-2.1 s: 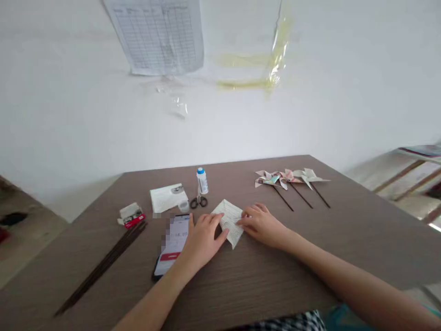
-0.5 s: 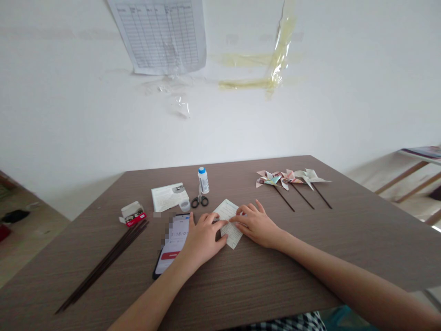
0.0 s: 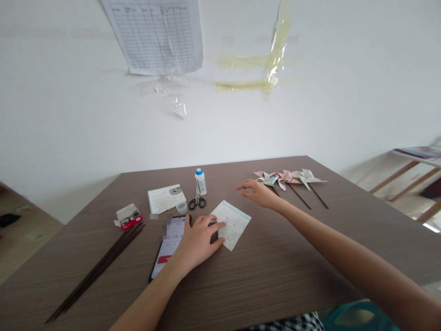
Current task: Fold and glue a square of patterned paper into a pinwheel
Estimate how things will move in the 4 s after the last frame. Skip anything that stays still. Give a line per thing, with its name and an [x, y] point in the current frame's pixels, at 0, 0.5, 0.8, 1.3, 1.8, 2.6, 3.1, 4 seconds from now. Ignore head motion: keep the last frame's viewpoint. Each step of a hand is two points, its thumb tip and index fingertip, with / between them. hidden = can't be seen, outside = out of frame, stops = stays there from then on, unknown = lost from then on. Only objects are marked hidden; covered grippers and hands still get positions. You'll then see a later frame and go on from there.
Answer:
glue bottle with blue top: [201, 181] [201, 181] [199, 181] [205, 182] [236, 194] [239, 201] [231, 206] [227, 209]
left hand: [221, 239]/[226, 225] [214, 243]/[221, 229] [213, 243]/[221, 230] [215, 243]/[221, 229] [215, 243]/[221, 231] [217, 243]/[221, 228] [217, 243]/[222, 229] [216, 242]/[219, 231]
right hand: [240, 193]/[234, 192] [207, 189]/[206, 175] [198, 188]/[197, 177] [202, 186]/[204, 179] [234, 196]/[242, 188] [233, 210]/[232, 191] [223, 211]/[231, 212] [218, 219]/[228, 217]

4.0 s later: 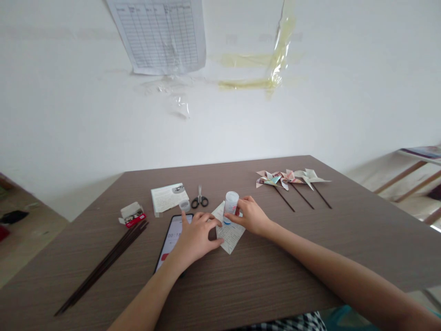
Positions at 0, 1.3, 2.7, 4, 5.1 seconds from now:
glue bottle with blue top: [230, 208] [227, 209] [240, 196] [235, 189] [207, 183]
right hand: [221, 218]/[231, 215] [221, 220]/[229, 218] [233, 203]/[231, 190] [237, 195]/[229, 194] [215, 188]/[203, 186]

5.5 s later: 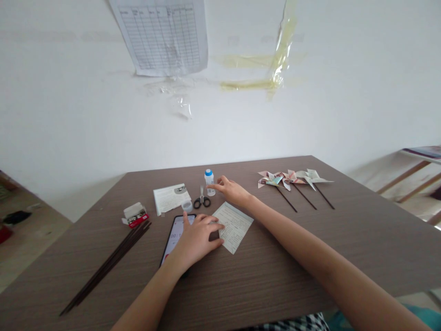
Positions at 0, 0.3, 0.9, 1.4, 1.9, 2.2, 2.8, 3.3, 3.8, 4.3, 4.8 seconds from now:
right hand: [223, 189]/[207, 187] [231, 202]/[221, 200] [236, 249]/[239, 237] [239, 235]/[237, 233] [240, 227]/[237, 232] [240, 224]/[235, 223] [238, 224]/[234, 227] [236, 228]/[230, 226] [236, 227]/[231, 225] [236, 228]/[228, 226] [236, 226]/[228, 222]

